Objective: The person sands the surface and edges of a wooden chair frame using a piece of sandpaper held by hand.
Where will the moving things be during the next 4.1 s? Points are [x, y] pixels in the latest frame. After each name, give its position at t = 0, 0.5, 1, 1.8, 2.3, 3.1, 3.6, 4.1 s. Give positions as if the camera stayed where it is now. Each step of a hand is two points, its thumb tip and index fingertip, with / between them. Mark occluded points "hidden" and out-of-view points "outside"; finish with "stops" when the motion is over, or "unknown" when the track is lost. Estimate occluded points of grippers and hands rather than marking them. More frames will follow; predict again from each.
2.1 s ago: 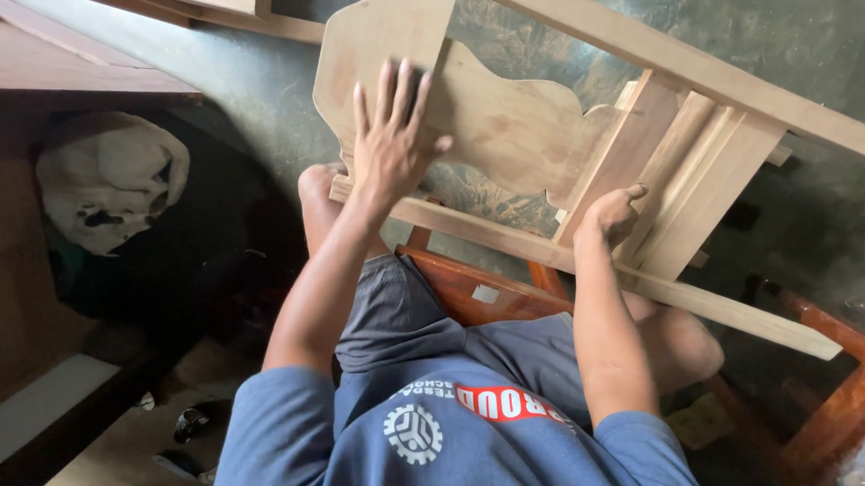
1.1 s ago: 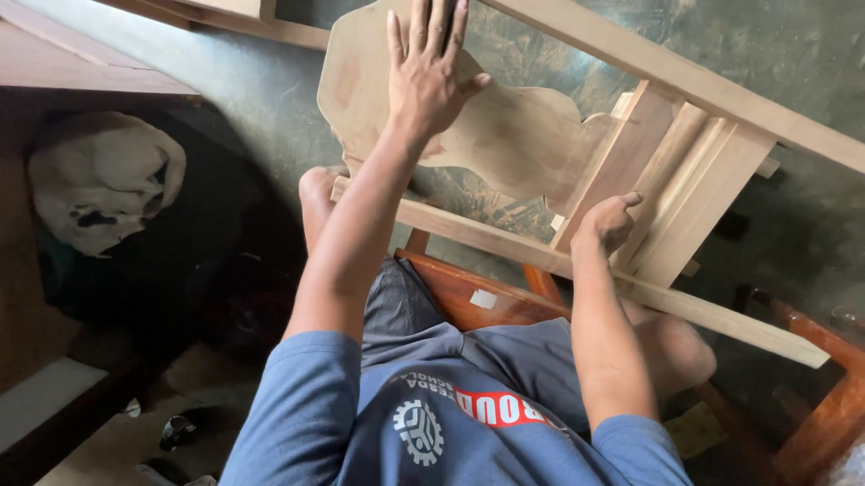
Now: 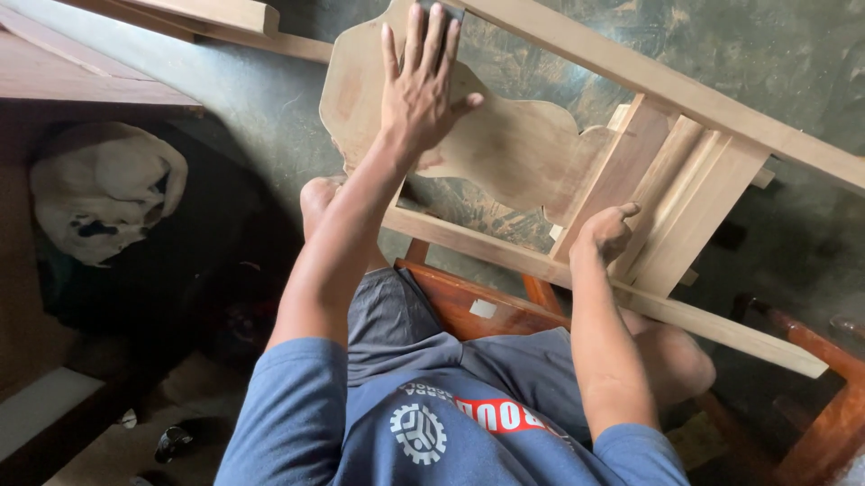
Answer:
dark gray sandpaper piece: [435, 30] [438, 24] [428, 32] [428, 52] [422, 76] [435, 22] [425, 61] [387, 57]
left hand: [487, 103]/[455, 26] [487, 98]/[456, 24] [473, 109]/[444, 33] [470, 131]/[448, 51] [471, 138]/[441, 62] [473, 107]/[457, 26] [468, 128]/[447, 50] [439, 117]/[406, 37]

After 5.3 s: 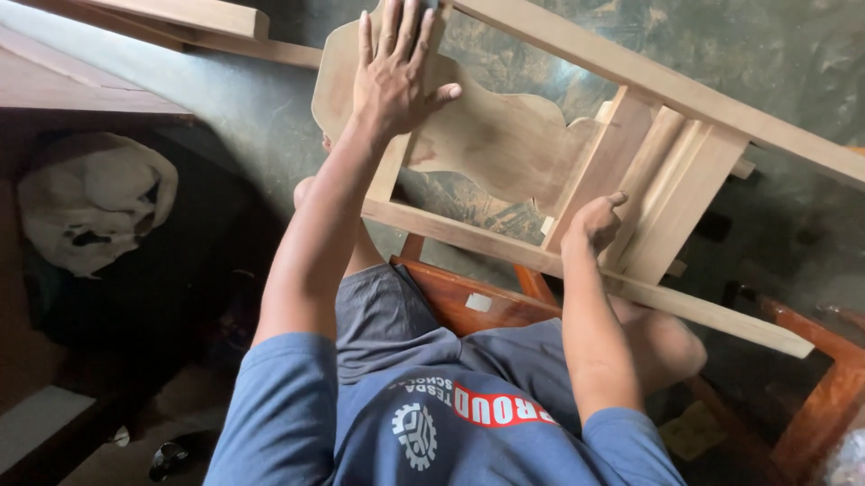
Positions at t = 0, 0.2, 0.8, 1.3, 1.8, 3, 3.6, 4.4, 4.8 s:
unfinished wooden chair frame: [557, 162] [561, 168] [557, 170] [558, 165] [558, 163] [544, 175] [513, 187] [501, 185] [509, 185]
dark gray sandpaper piece: [415, 14] [392, 128] [399, 133] [425, 33] [374, 70] [353, 130] [433, 241] [418, 229] [437, 246]
left hand: [462, 96]/[430, 18] [439, 193]/[408, 121] [448, 191]/[415, 120] [478, 115]/[439, 43] [430, 139]/[390, 71] [345, 155]/[330, 149] [302, 191]/[329, 177] [332, 181]/[346, 201] [332, 184]/[349, 193]
right hand: [628, 199]/[593, 213] [627, 196]/[593, 217] [628, 201]/[593, 213] [624, 200]/[593, 214] [625, 201]/[596, 212] [555, 201]/[578, 204] [450, 258]/[430, 240] [432, 243]/[406, 230] [445, 252]/[429, 243]

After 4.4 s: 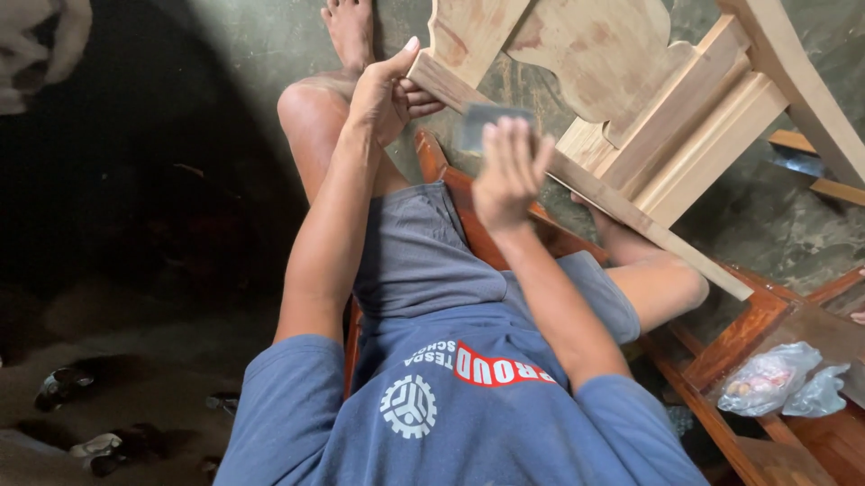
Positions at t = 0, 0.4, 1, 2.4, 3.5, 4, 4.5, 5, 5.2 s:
unfinished wooden chair frame: [643, 84] [644, 88] [643, 90] [636, 101] [637, 128] [642, 132] [632, 115] [637, 100] [601, 81]
dark gray sandpaper piece: [496, 128] [508, 152] [476, 127] [473, 129] [624, 206] [644, 233] [635, 229] [617, 215] [681, 245]
left hand: [420, 43]/[426, 75] [416, 48]/[428, 66] [415, 49]/[431, 60] [411, 46]/[435, 61] [427, 45]/[436, 52] [479, 60]/[462, 61] [476, 61]/[456, 53] [472, 62]/[458, 74] [429, 42]/[403, 17]
right hand: [504, 149]/[487, 127] [512, 162]/[504, 148] [485, 138]/[475, 125] [496, 153]/[480, 130] [593, 230]/[616, 202] [618, 245]/[637, 227] [616, 237]/[640, 231] [604, 237]/[628, 218] [654, 261]/[681, 248]

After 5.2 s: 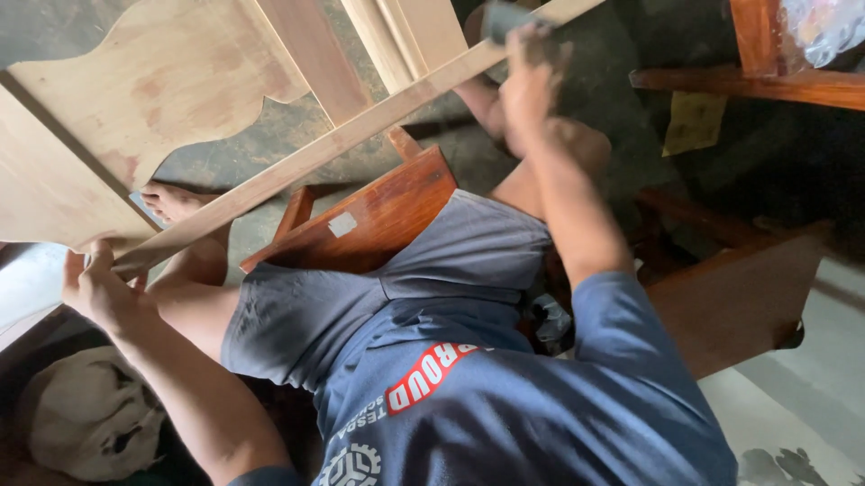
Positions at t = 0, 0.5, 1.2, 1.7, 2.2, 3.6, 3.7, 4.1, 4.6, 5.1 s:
unfinished wooden chair frame: [257, 46] [255, 44] [258, 45] [258, 47] [268, 61] [257, 49] [232, 57] [249, 57] [268, 63] [263, 57]
dark gray sandpaper piece: [514, 26] [506, 29] [546, 25] [365, 129] [235, 202] [121, 264] [172, 232] [386, 119] [467, 60] [522, 39]
left hand: [104, 242]/[81, 249] [55, 224]/[101, 265] [47, 214]/[98, 255] [47, 216]/[102, 257] [48, 215]/[99, 259] [102, 253]/[86, 229] [60, 234]/[73, 230] [61, 238]/[75, 235] [51, 206]/[75, 229] [73, 220]/[94, 232]
right hand: [516, 68]/[514, 30] [515, 75]/[508, 33] [543, 74]/[536, 32] [393, 143]/[366, 124] [264, 207]/[244, 204] [151, 263]/[121, 266] [202, 230]/[173, 234] [408, 145]/[377, 126] [480, 97]/[459, 72] [527, 72]/[517, 41]

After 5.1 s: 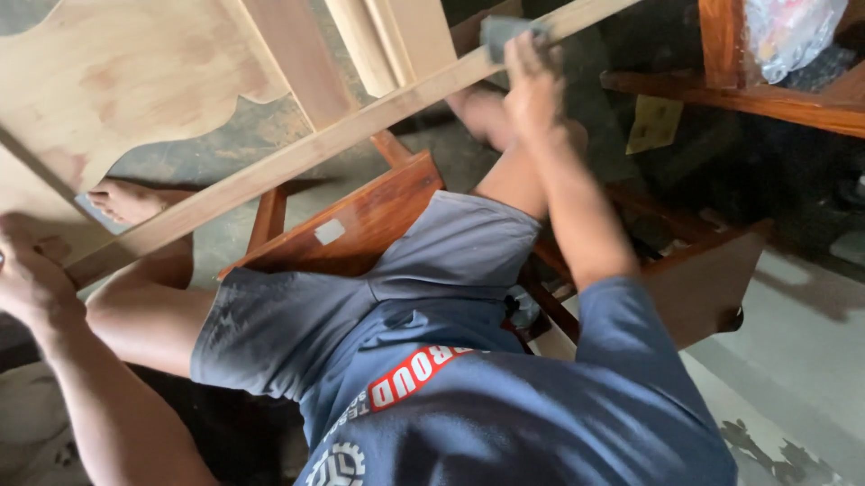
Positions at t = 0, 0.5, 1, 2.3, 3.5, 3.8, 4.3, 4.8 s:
unfinished wooden chair frame: [232, 43] [222, 35] [213, 44] [232, 30] [229, 27] [230, 34] stops
dark gray sandpaper piece: [512, 38] [527, 17] outside [309, 74] outside [294, 49] outside outside
left hand: [14, 228]/[42, 241] [25, 232]/[48, 246] [30, 243]/[51, 241] [6, 217]/[22, 240] outside/[7, 237] [11, 222]/[21, 246] [13, 228]/[26, 254] [5, 222]/[13, 246]
right hand: [515, 72]/[507, 40] [498, 67]/[532, 26] [592, 33]/[596, 8] [321, 103]/[310, 68] outside [271, 109]/[271, 35] [232, 63]/outside [224, 49]/outside

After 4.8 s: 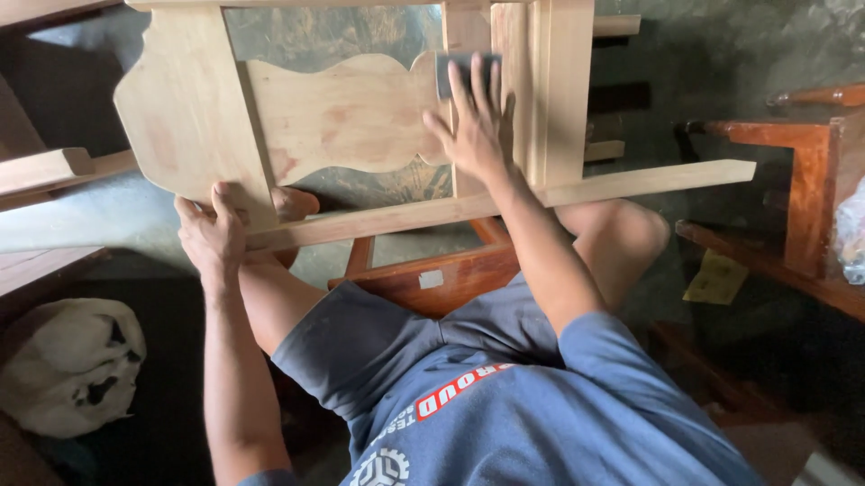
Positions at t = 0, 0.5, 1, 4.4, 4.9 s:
dark gray sandpaper piece: [468, 77] [473, 28] [451, 34] hidden hidden
right hand: [424, 115]/[453, 60] [423, 64]/[457, 13] [417, 60]/[460, 9] unknown

